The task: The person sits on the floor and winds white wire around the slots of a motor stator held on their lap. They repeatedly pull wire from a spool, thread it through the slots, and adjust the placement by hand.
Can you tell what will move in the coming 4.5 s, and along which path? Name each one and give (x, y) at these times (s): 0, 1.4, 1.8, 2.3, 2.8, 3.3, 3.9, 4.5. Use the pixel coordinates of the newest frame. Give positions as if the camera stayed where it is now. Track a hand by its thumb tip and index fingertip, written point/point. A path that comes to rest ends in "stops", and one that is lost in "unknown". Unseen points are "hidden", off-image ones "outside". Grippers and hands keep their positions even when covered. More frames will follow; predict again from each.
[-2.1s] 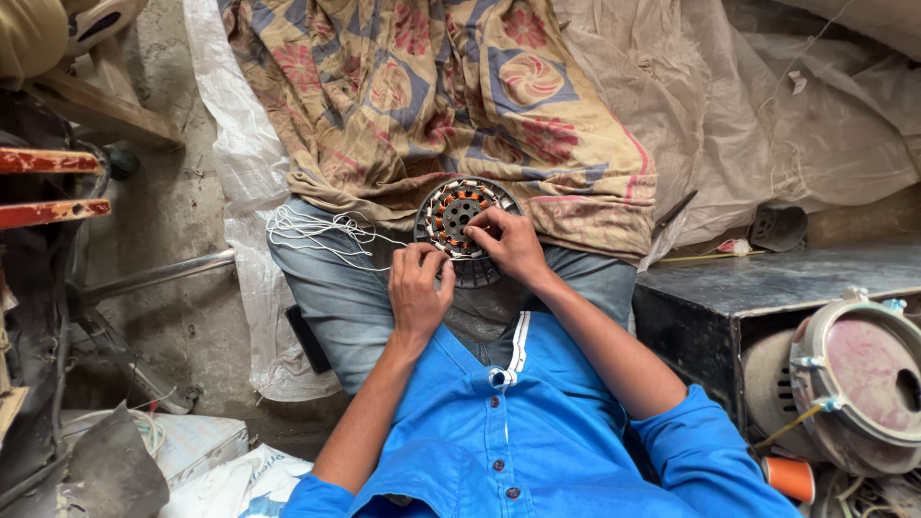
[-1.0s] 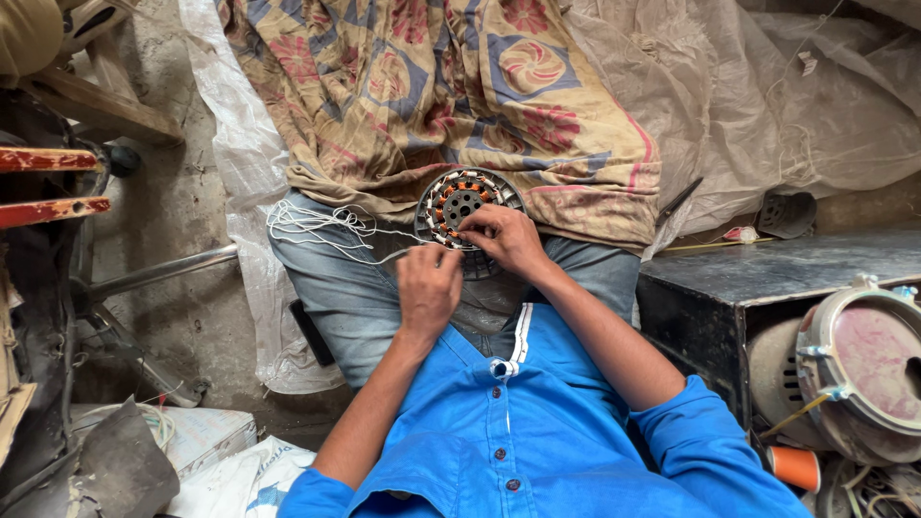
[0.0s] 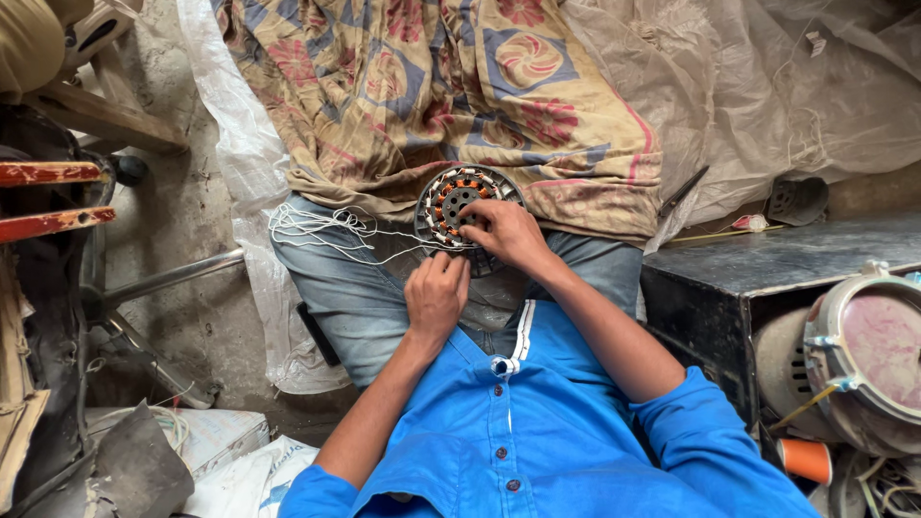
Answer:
long white wire: (324, 229) (320, 232) (322, 236) (323, 234) (319, 235) (437, 250) (439, 254) (454, 253)
left hand: (468, 265)/(462, 265) (449, 253)/(445, 239) (449, 245)/(443, 237) (454, 264)/(447, 249) (449, 268)/(442, 253) (446, 281)/(433, 276) (447, 288)/(439, 279) (438, 275)/(430, 270)
right hand: (467, 232)/(465, 216) (463, 299)/(448, 290) (481, 302)/(468, 299) (781, 201)/(831, 184) (492, 285)/(492, 276) (851, 203)/(880, 172) (475, 274)/(478, 265) (607, 191)/(604, 167)

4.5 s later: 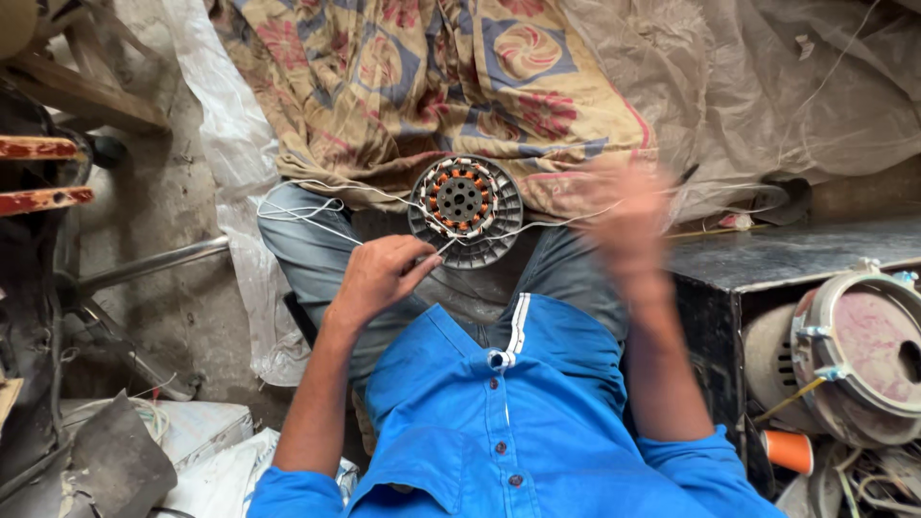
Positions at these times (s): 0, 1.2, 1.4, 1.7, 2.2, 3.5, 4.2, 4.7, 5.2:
long white wire: (453, 239) (471, 238) (464, 235) (456, 236) (601, 217) (548, 182) (530, 192) (534, 191) (549, 189)
left hand: (438, 262)/(429, 256) (435, 264)/(426, 259) (446, 268)/(438, 260) (435, 267)/(424, 263) (419, 265)/(406, 262) (541, 83)/(539, 49) (443, 247)/(456, 232) (451, 241)/(453, 231) (446, 240)/(462, 223)
right hand: (608, 179)/(606, 155) (730, 174)/(742, 151) (487, 246)/(493, 220) (472, 245)/(469, 236) (911, 168)/(902, 182) (479, 242)/(478, 233) (469, 259)/(466, 249) (469, 230)/(471, 225) (464, 208)/(470, 199)

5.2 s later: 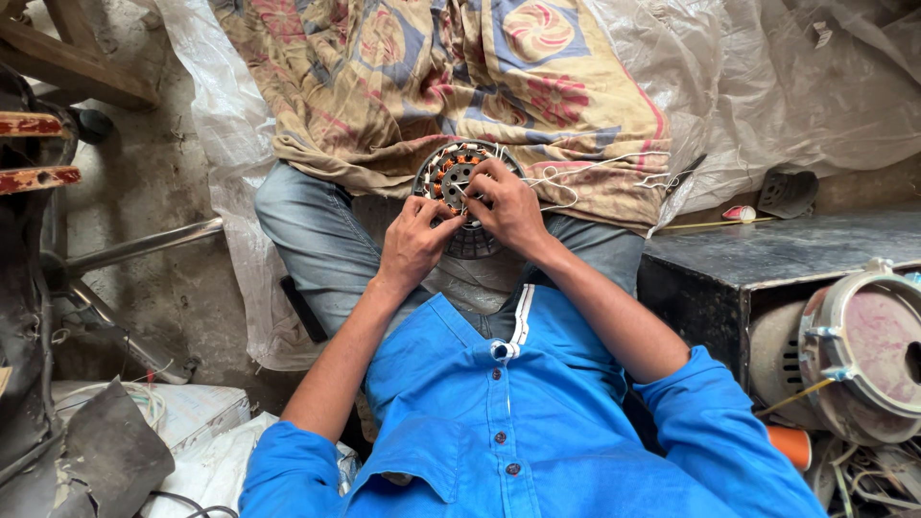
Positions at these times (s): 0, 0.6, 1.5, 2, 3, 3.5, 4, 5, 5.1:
long white wire: (554, 184) (560, 183) (594, 195) (597, 194) (594, 197) (594, 196) (600, 194) (390, 209) (351, 210)
left hand: (448, 233)/(465, 216) (455, 230)/(461, 217) (455, 233)/(456, 220) (455, 234)/(457, 221) (446, 226)/(449, 219) (476, 296)/(480, 284) (477, 308)/(480, 262) (244, 217)/(246, 209) (98, 216)/(78, 203)
right hand: (467, 200)/(474, 192) (493, 247)/(496, 230) (466, 239)/(478, 228) (472, 243)/(480, 237) (516, 335)/(517, 345) (547, 314)/(547, 315) (489, 289)/(487, 280) (539, 215)/(539, 208) (561, 197)/(564, 189)

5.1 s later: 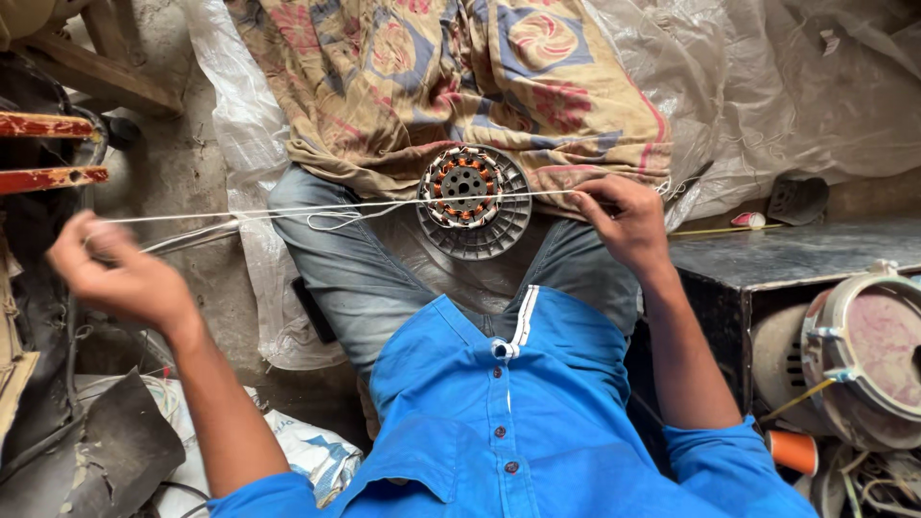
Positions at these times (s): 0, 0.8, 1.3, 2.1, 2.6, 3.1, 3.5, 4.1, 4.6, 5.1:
long white wire: (360, 210) (341, 212) (331, 226) (331, 220) (325, 216) (330, 218) (371, 215) (329, 208) stops
left hand: (124, 216)/(107, 204) (255, 217)/(253, 211) (369, 264)/(383, 255) (326, 245)/(344, 239) (481, 278)/(480, 243) (408, 295)/(418, 294) (383, 215)/(391, 203) (467, 260)/(472, 245) (449, 227)/(447, 213) (445, 234)/(440, 224)
right hand: (567, 198)/(570, 189) (554, 208)/(558, 203) (524, 241)/(525, 233) (537, 240)/(537, 232) (487, 266)/(491, 258) (551, 223)/(549, 213) (529, 237)/(521, 225) (493, 258)/(488, 238) (491, 226)/(493, 217) (481, 215)/(484, 211)

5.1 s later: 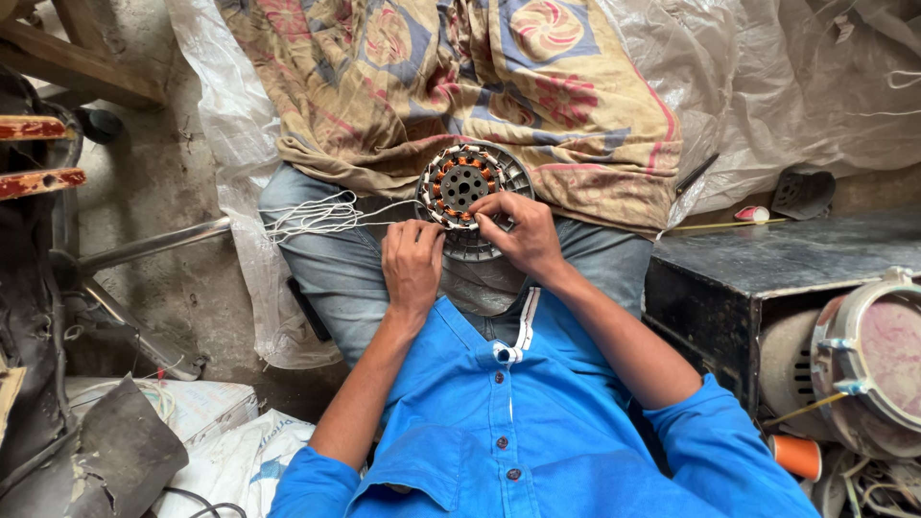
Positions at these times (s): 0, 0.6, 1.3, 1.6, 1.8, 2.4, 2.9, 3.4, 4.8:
left hand: (442, 237)/(437, 227) (446, 235)/(439, 226) (456, 237)/(449, 226) (459, 239)/(451, 229) (452, 237)/(451, 226) (454, 242)/(448, 230) (453, 323)/(458, 312) (443, 279)/(448, 271) (456, 233)/(464, 233)
right hand: (479, 218)/(482, 214) (472, 203)/(475, 200) (463, 212)/(465, 202) (462, 211)/(463, 201) (463, 212)/(462, 203) (462, 216)/(462, 207) (466, 228)/(465, 203) (452, 303)/(452, 280) (563, 197)/(585, 163)

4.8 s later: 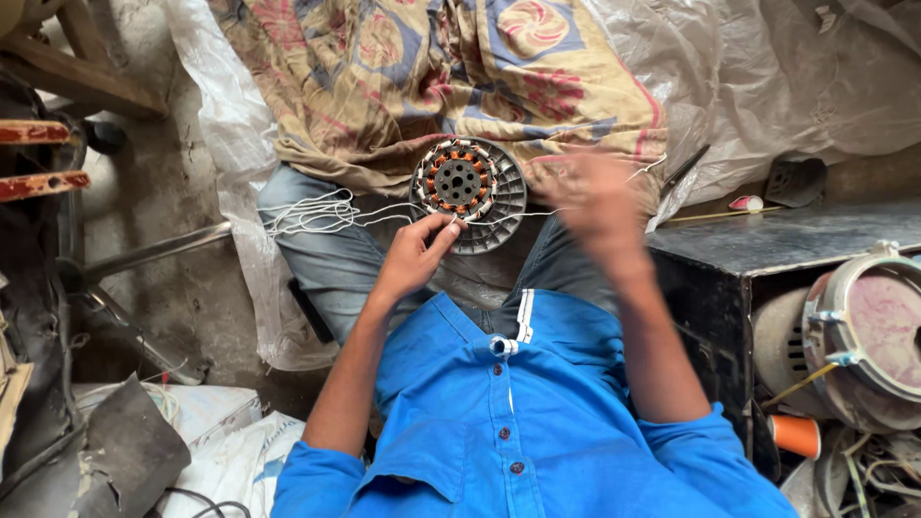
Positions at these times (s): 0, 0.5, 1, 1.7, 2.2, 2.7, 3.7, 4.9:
long white wire: (328, 216) (334, 217) (338, 221) (336, 220) (332, 218) (331, 223) (353, 237) (354, 234)
left hand: (456, 229)/(464, 229) (450, 222)/(462, 226) (454, 231)/(454, 234) (466, 226)/(471, 219) (464, 222)/(470, 220) (446, 234)/(445, 237) (455, 236)/(457, 231) (460, 235)/(458, 232)
right hand: (559, 190)/(580, 155) (490, 253)/(492, 247) (606, 185)/(623, 156) (472, 241)/(474, 227) (478, 236)/(476, 223) (551, 232)/(552, 225) (477, 244)/(469, 228) (475, 246)/(478, 235)

